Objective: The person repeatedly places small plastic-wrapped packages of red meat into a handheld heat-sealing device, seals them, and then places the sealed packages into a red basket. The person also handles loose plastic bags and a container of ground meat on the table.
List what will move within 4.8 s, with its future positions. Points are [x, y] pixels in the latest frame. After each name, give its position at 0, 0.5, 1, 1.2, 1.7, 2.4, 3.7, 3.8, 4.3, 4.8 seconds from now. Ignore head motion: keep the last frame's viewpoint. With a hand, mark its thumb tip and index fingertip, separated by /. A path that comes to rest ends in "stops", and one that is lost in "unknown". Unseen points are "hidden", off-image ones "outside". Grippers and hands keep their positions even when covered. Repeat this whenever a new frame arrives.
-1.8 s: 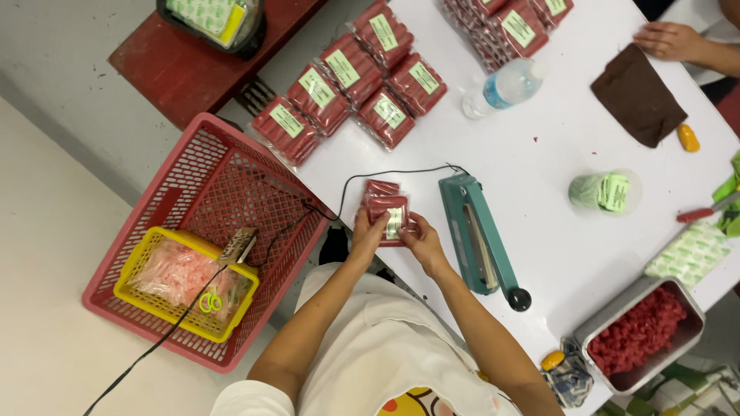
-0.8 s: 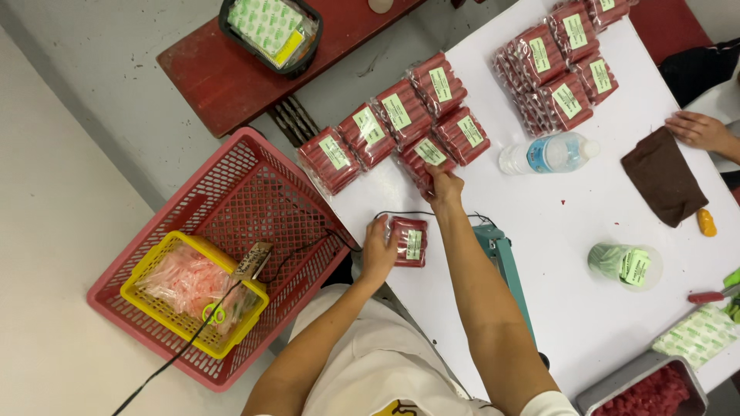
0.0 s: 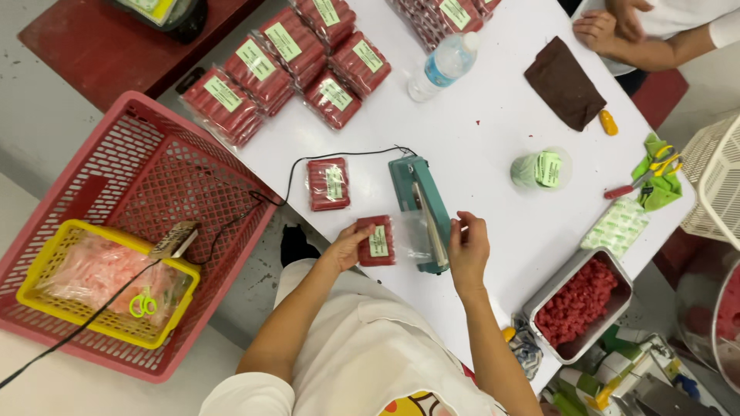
labeled red sausage pack: [376, 240] [409, 221] [409, 223] [409, 221] [399, 236] [324, 181] stops
labeled red sausage pack: [333, 99] [333, 99] [333, 99] [333, 99] [333, 99] [333, 99] [390, 236] [380, 238] [407, 223] [409, 218]
left hand: [379, 226]/[376, 221] [410, 203]/[404, 203] [413, 211]/[400, 210] [405, 208]/[395, 210] [395, 233]/[386, 221] [331, 191]/[305, 171] [389, 231]/[389, 217] [378, 231]/[378, 220] [406, 212]/[402, 209] [406, 204]/[405, 205]
right hand: [456, 223]/[460, 216] [433, 235]/[443, 235] [439, 234]/[439, 236] [441, 233]/[441, 237] [441, 229]/[449, 218] [343, 176]/[353, 164] [421, 236]/[434, 240] [453, 228]/[463, 239] [443, 232]/[448, 238] [437, 232]/[439, 240]

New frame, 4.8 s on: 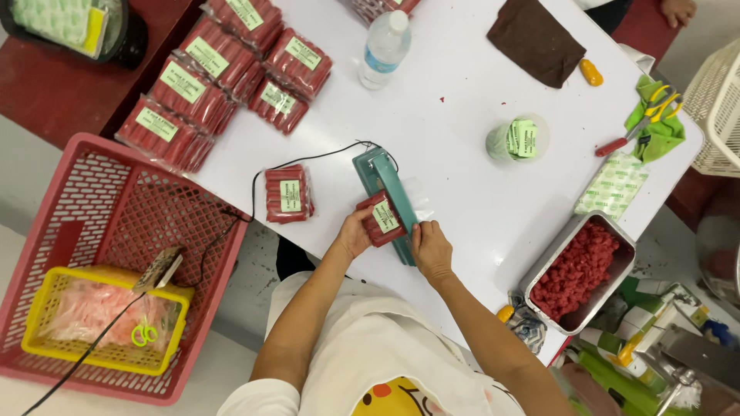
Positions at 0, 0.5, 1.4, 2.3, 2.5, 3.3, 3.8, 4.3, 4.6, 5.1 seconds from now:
labeled red sausage pack: [382, 217] [381, 217] [285, 202] [280, 207] [314, 249] outside [415, 409] [416, 408] [416, 408] hidden
clear plastic bag of labels: hidden hidden hidden outside outside outside outside [358, 412] outside hidden
left hand: [377, 202]/[378, 203] [379, 200]/[374, 202] [272, 196]/[264, 187] [283, 170]/[291, 191] [327, 220]/[323, 232] [418, 409]/[406, 408] [427, 400]/[417, 401] outside [388, 360]/[384, 351] [282, 199]/[287, 199]
right hand: [416, 226]/[420, 232] [418, 224]/[420, 231] [299, 210]/[314, 187] [280, 188]/[308, 193] [321, 237]/[339, 240] outside outside [371, 399]/[372, 396] [377, 376]/[377, 371] [316, 256]/[315, 250]

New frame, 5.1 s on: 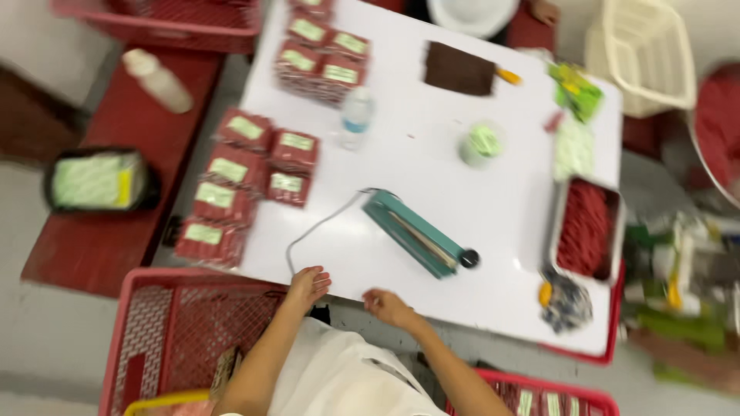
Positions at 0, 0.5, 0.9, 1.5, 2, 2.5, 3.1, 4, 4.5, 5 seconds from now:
teal heat sealer: [416, 235] [416, 235] [416, 235] [417, 224] [415, 228] [413, 228] [415, 226] [405, 218] stops
labeled red sausage pack: [295, 148] [304, 142] [328, 187] [393, 281] [410, 239] [410, 238] [409, 236] [328, 259] [339, 253] [339, 253]
labeled red sausage pack: [288, 186] [288, 186] [288, 186] [288, 186] [288, 186] [288, 186] [288, 186] [288, 186] [316, 216] [394, 268]
left hand: [318, 267]/[321, 267] [293, 267]/[300, 264] [311, 212]/[315, 211] [389, 271]/[390, 268] [404, 228]/[400, 228] [401, 225]/[394, 231] [406, 224]/[397, 227] [325, 248]/[322, 249] [288, 216]/[315, 215] [384, 252]/[386, 249]
right hand: [366, 304]/[362, 300] [315, 155]/[311, 124] [335, 193]/[338, 181] [439, 242]/[448, 225] [439, 235]/[447, 235] [443, 235]/[446, 238] [443, 232]/[448, 236] [307, 186]/[328, 183] [325, 225]/[333, 215] [421, 229]/[430, 224]

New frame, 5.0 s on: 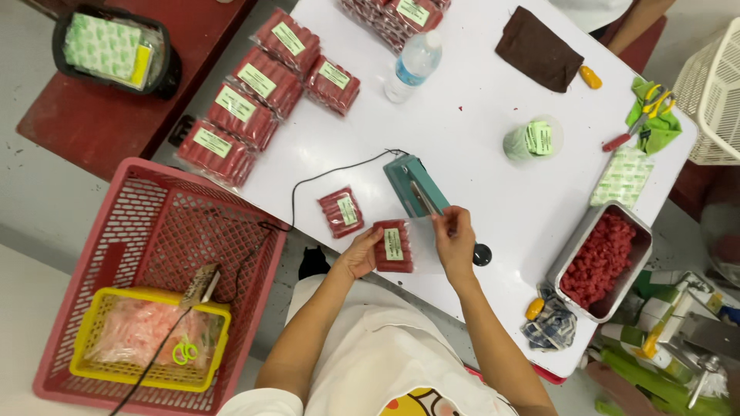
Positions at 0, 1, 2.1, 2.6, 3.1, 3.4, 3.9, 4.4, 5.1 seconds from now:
labeled red sausage pack: [393, 246] [414, 217] [376, 229] [347, 221] [347, 213] [339, 210] stops
labeled red sausage pack: [333, 83] [333, 83] [333, 83] [333, 83] [343, 91] [370, 202] [405, 248] [419, 217] [423, 213]
left hand: [389, 227]/[392, 225] [403, 193]/[408, 197] [377, 215]/[371, 213] [344, 223]/[326, 217] [334, 202]/[312, 193] [369, 183]/[376, 181] [402, 228]/[401, 227] [410, 198]/[410, 199] [409, 204]/[406, 212]
right hand: [435, 216]/[446, 213] [448, 225]/[451, 228] [381, 227]/[392, 211] [354, 151]/[352, 137] [332, 107]/[341, 92] [368, 201]/[374, 194] [456, 226]/[467, 217] [457, 215]/[457, 230] [459, 212]/[457, 228]

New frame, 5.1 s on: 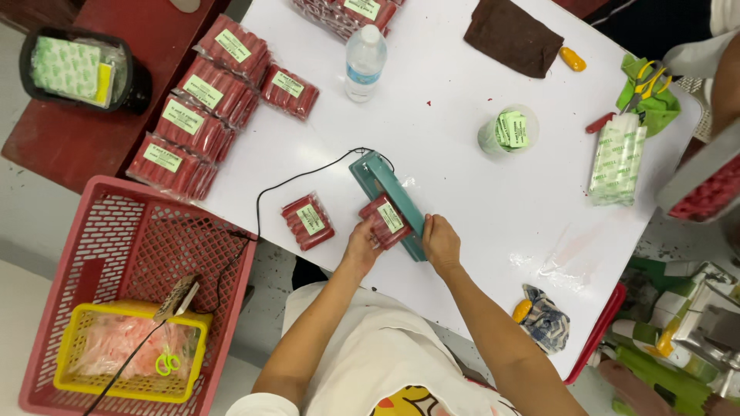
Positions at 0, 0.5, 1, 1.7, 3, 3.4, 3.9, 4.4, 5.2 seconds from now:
labeled red sausage pack: [385, 220] [369, 237] [303, 226] [301, 220] [301, 220] [301, 220] [301, 220] [301, 220] hidden
labeled red sausage pack: [289, 91] [289, 91] [289, 91] [306, 105] [382, 214] [383, 212] [379, 215] [318, 235] [301, 226]
labeled red sausage pack: hidden hidden hidden [291, 91] [291, 91] [291, 91] [291, 91] [291, 91] [304, 104]
left hand: [373, 210]/[374, 218] [364, 229]/[358, 223] [315, 228]/[292, 225] [258, 194]/[260, 193] [377, 199]/[374, 200] [389, 209]/[370, 207] [377, 218]/[372, 210] [316, 223]/[301, 214] [287, 241]/[276, 227]
right hand: [429, 216]/[429, 232] [398, 227]/[407, 220] [333, 233]/[336, 213] [298, 118]/[307, 103] [421, 213]/[426, 224] [422, 212]/[426, 223] [428, 214]/[433, 222] [329, 231]/[335, 211] [301, 109]/[319, 72]

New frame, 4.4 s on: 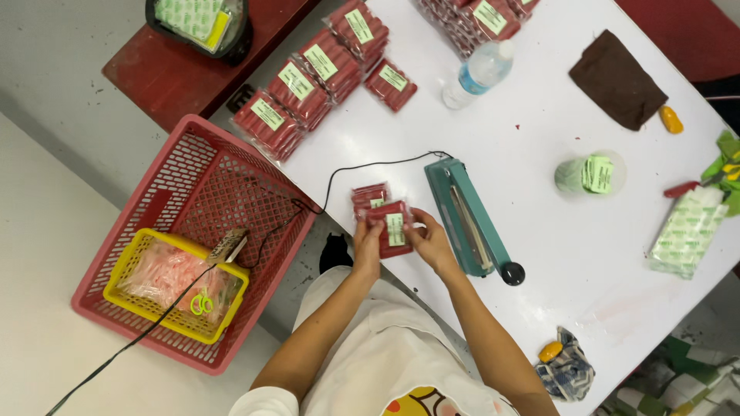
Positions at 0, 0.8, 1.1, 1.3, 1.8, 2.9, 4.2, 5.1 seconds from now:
labeled red sausage pack: [390, 229] [377, 216] [377, 216] [377, 216] [377, 216] [377, 216] hidden hidden
labeled red sausage pack: [391, 84] [398, 101] [401, 128] [407, 177] [431, 270] [447, 222] [371, 214] [370, 223]
left hand: [390, 217]/[373, 205] [348, 226]/[339, 209] [349, 180]/[344, 168] [404, 161]/[407, 160] [441, 259]/[433, 254] [446, 207]/[438, 209] [371, 223]/[360, 211] [382, 219]/[376, 208]
right hand: [401, 228]/[409, 210] [393, 105]/[420, 75] [389, 124]/[400, 122] [389, 164]/[413, 156] [489, 237]/[498, 239] [484, 235]/[483, 244] [381, 211]/[397, 202] [384, 216]/[398, 217]

